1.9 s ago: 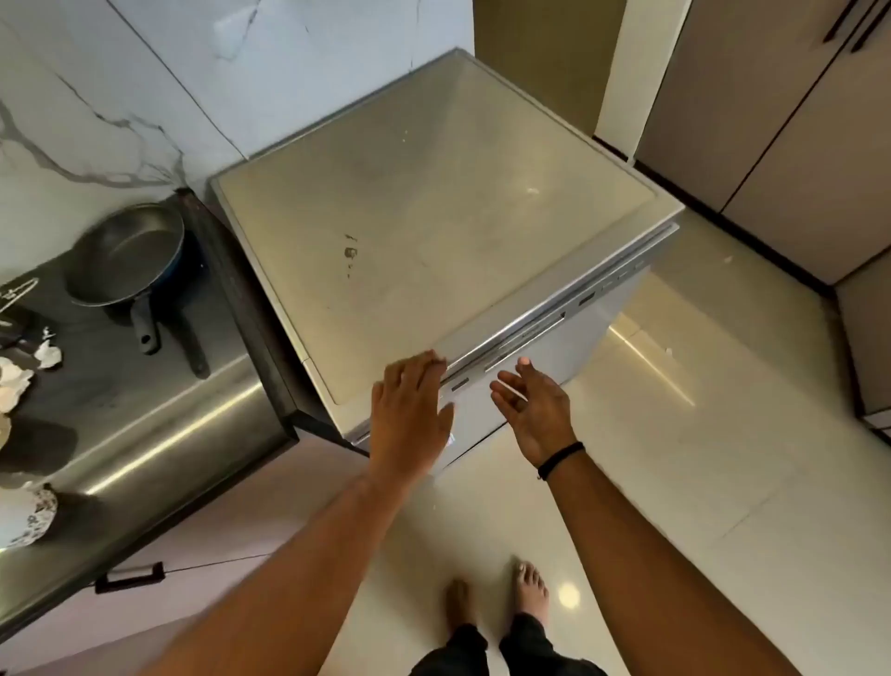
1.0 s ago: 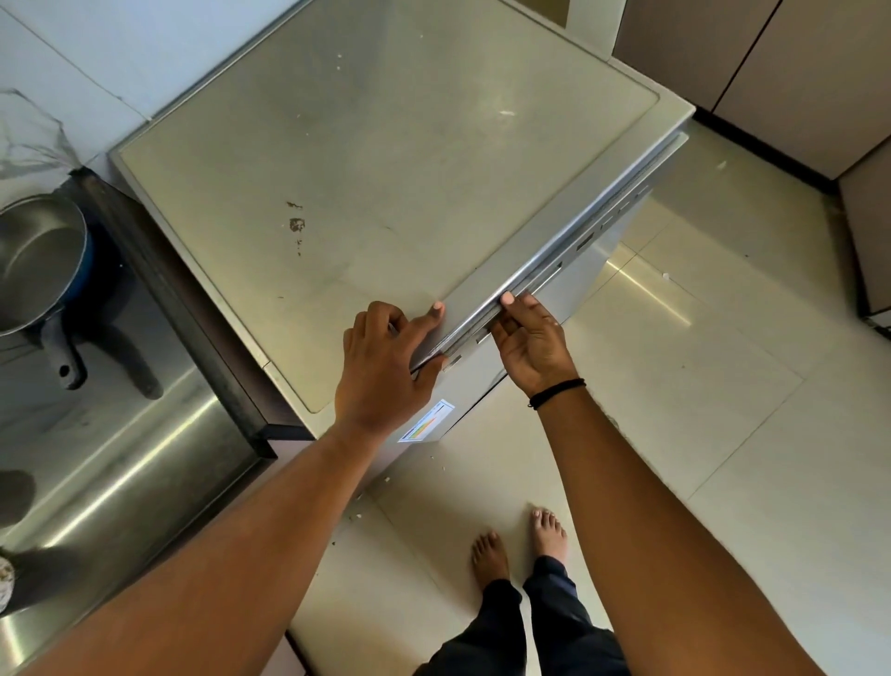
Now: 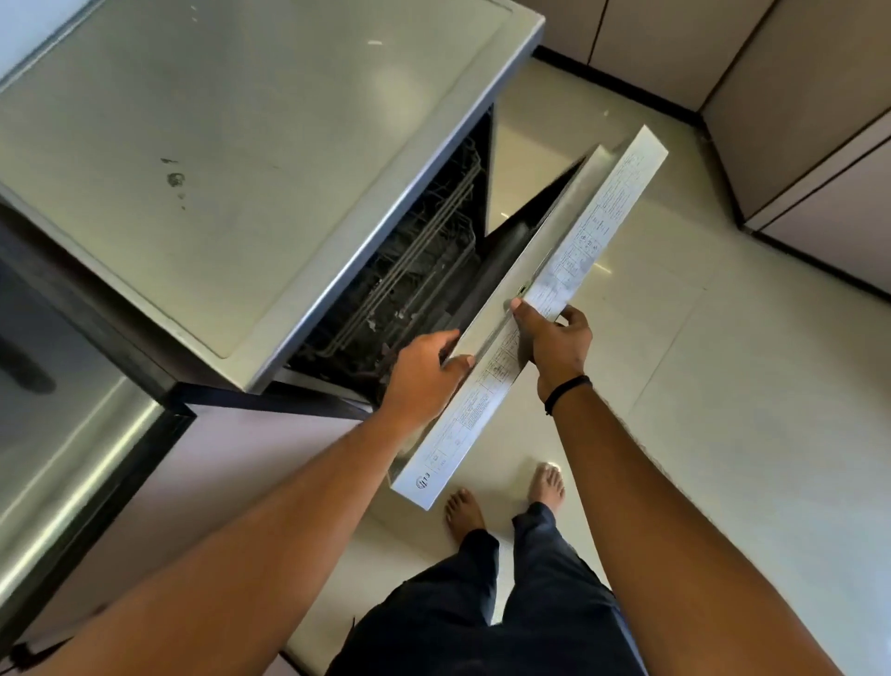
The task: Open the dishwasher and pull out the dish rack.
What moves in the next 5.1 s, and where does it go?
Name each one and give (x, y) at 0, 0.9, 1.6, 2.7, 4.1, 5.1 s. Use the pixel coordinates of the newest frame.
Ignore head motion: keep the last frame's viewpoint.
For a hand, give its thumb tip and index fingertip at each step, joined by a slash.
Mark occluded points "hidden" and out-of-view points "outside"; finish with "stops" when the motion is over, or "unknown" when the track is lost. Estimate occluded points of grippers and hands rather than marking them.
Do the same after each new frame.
stainless steel dishwasher door: (508, 300) (570, 367) (553, 384) (536, 385) (520, 387) (520, 387)
lower wire dish rack with tines: (404, 314) (404, 314) (404, 314) (404, 314) (404, 314) (386, 295)
left hand: (473, 359)/(461, 336) (588, 466)/(578, 466) (610, 485)/(607, 453) (599, 482)/(602, 457) (577, 453)/(570, 433) (407, 362)/(388, 349)
right hand: (511, 303)/(544, 306) (628, 417)/(639, 430) (638, 450)/(648, 446) (622, 459)/(626, 462) (605, 427)/(607, 422) (434, 327)/(421, 303)

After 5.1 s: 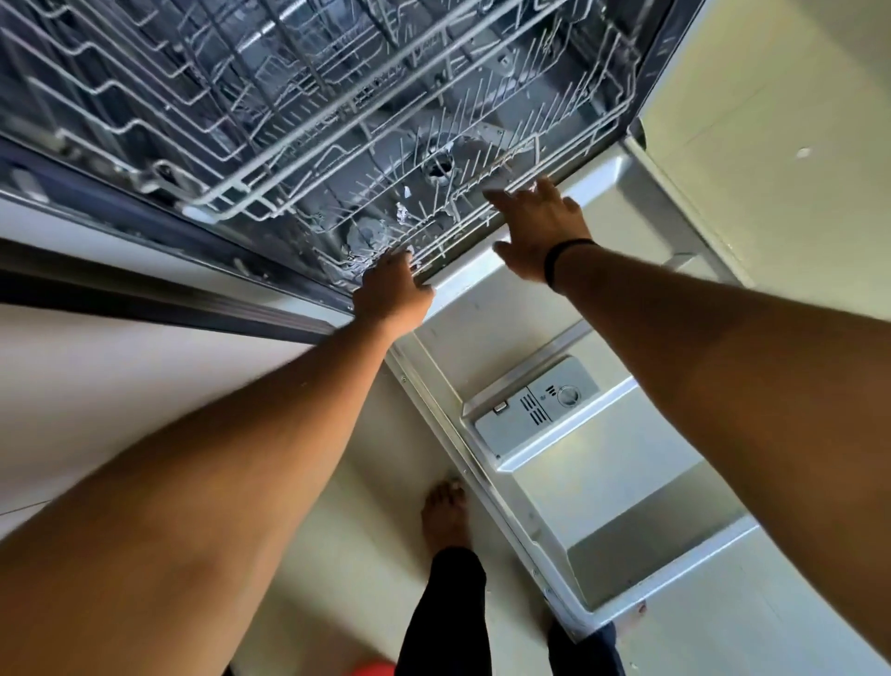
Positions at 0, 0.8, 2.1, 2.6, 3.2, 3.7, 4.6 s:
lower wire dish rack with tines: (432, 153) (451, 183) (575, 345) (579, 344) (598, 371) stops
upper wire dish rack: (265, 84) (265, 84) (265, 84) (265, 84) (265, 84) outside (482, 18)
left hand: (431, 287)/(406, 254) (453, 349)/(461, 333) (591, 481)/(555, 440) (595, 485)/(557, 436) (520, 307)/(485, 251) (364, 151)/(352, 100) (472, 279)/(492, 241)
right hand: (498, 240)/(491, 184) (563, 257)/(543, 248) (781, 558)/(762, 550) (766, 547)/(749, 536) (649, 367)/(650, 324) (461, 107)/outside (565, 208)/(544, 170)

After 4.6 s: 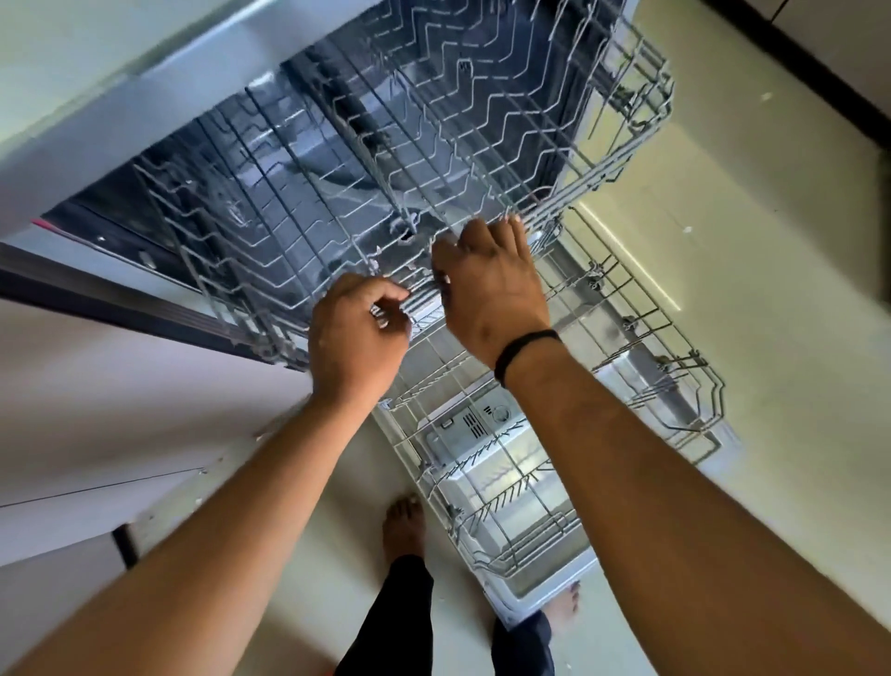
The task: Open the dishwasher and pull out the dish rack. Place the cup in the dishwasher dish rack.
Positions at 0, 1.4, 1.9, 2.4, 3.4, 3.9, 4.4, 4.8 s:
upper wire dish rack: (404, 174) (460, 233) (476, 254) (523, 316) (530, 333) stops
left hand: (396, 317)/(406, 296) (430, 219)/(401, 188) (441, 236)/(414, 209) (498, 304)/(470, 276) (575, 463)/(523, 389) outside/(448, 674) outside outside
right hand: (448, 278)/(437, 257) (518, 375)/(541, 396) (549, 391)/(555, 406) (620, 485)/(632, 505) (680, 573)/(683, 596) outside unknown

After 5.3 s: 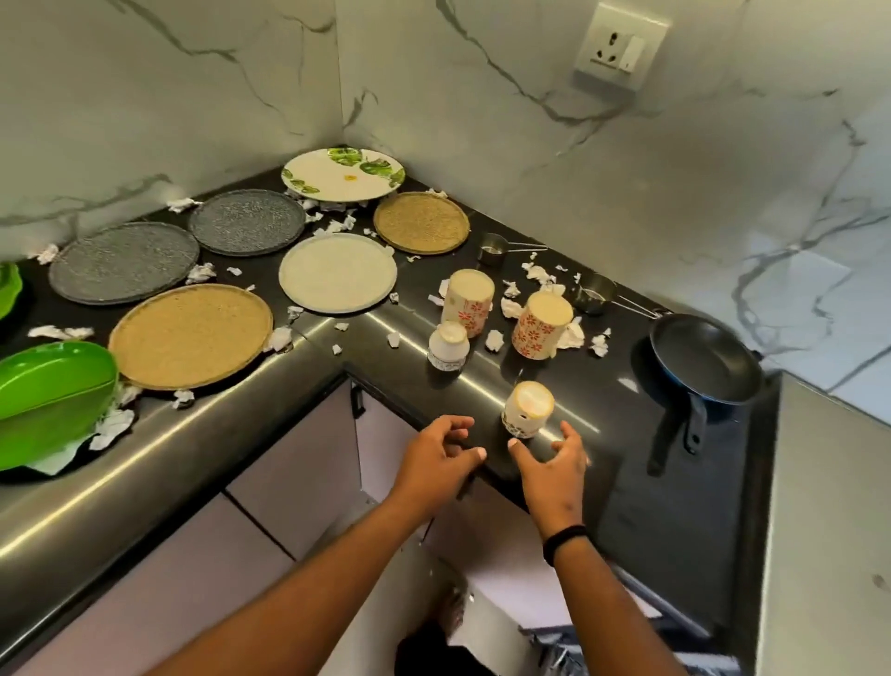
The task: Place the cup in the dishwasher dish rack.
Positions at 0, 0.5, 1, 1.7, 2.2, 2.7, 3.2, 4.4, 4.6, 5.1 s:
small patterned cup with yellowish base: (528, 410) (530, 388) (535, 370) (657, 466) outside outside outside stops
left hand: (481, 450)/(473, 421) (524, 407)/(516, 362) (539, 384)/(536, 346) (652, 488)/(673, 457) outside outside outside outside outside (598, 388)/(606, 376)
right hand: (511, 442)/(558, 421) (513, 406)/(532, 371) (519, 380)/(540, 359) (641, 489)/(675, 470) outside outside outside outside outside (635, 395)/(627, 407)

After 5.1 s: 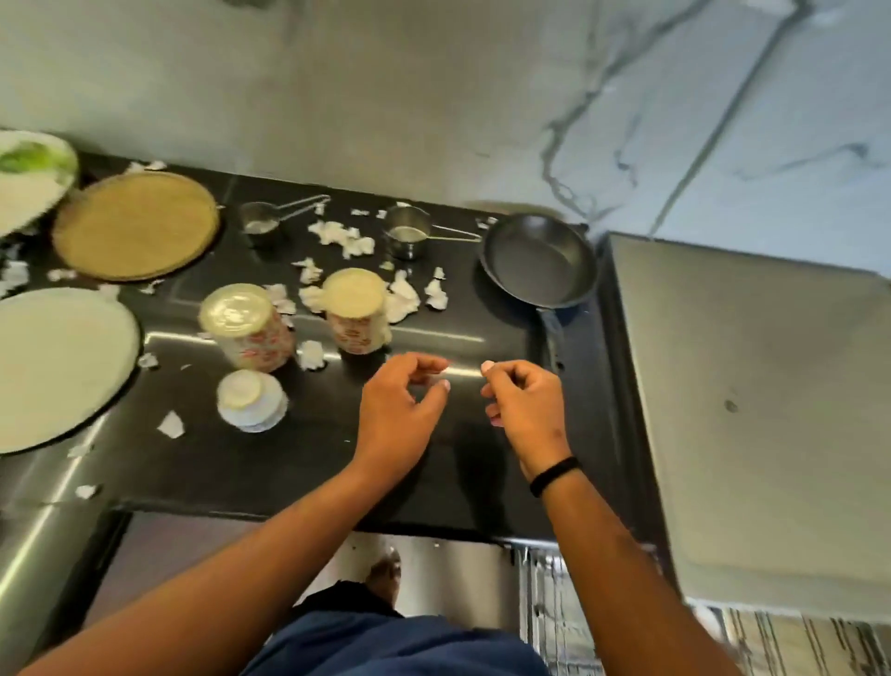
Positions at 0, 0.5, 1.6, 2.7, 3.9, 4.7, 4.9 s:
small white cup: (251, 400) (222, 396) (450, 427) outside outside hidden hidden
left hand: (444, 383)/(445, 367) (274, 402)/(209, 371) (455, 462)/(456, 393) outside outside (774, 620)/(762, 600) (657, 514)/(665, 502)
right hand: (486, 366)/(483, 385) (288, 366)/(293, 374) (461, 403)/(465, 408) outside outside (816, 590)/(801, 592) (723, 493)/(712, 496)

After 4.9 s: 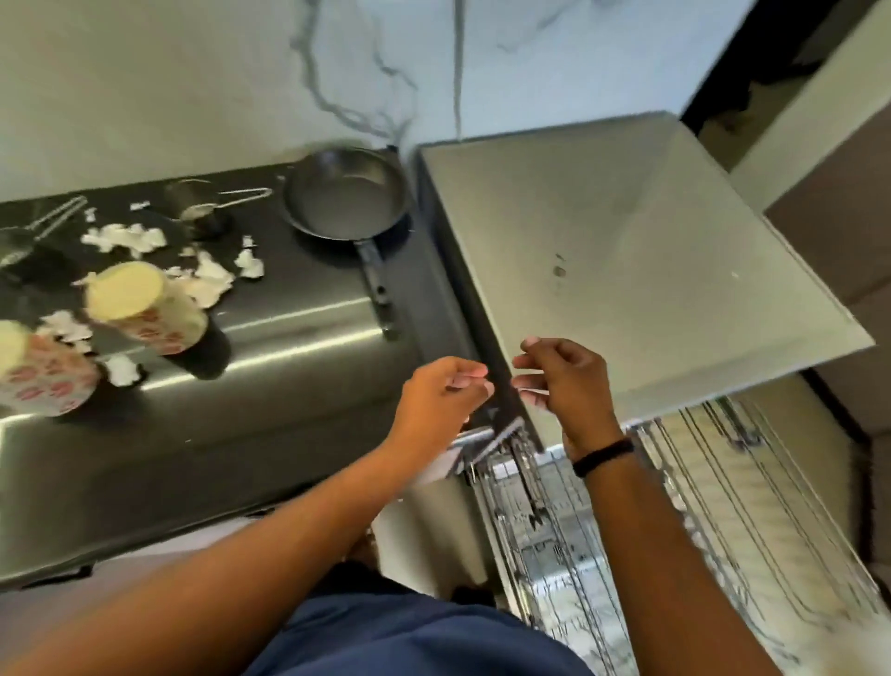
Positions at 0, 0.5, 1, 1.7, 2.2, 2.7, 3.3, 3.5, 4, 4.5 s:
cream mug with red flowers: (145, 307) (145, 307) (163, 307) (198, 309) (333, 313) (578, 395) (698, 496) (677, 485) (640, 453) (641, 455)
left hand: (485, 387)/(487, 375) (162, 361)/(143, 345) (166, 334)/(63, 306) (191, 330)/(111, 293) (330, 350)/(277, 283) (596, 444)/(577, 359) (728, 531)/(716, 470) (697, 514)/(691, 466) (658, 479)/(647, 435) (662, 482)/(651, 436)
right hand: (526, 346)/(521, 352) (235, 313)/(238, 323) (148, 290)/(170, 319) (168, 311)/(202, 311) (317, 319)/(328, 323) (606, 412)/(574, 398) (732, 514)/(711, 509) (712, 494)/(693, 500) (674, 458)/(662, 475) (686, 455)/(663, 471)

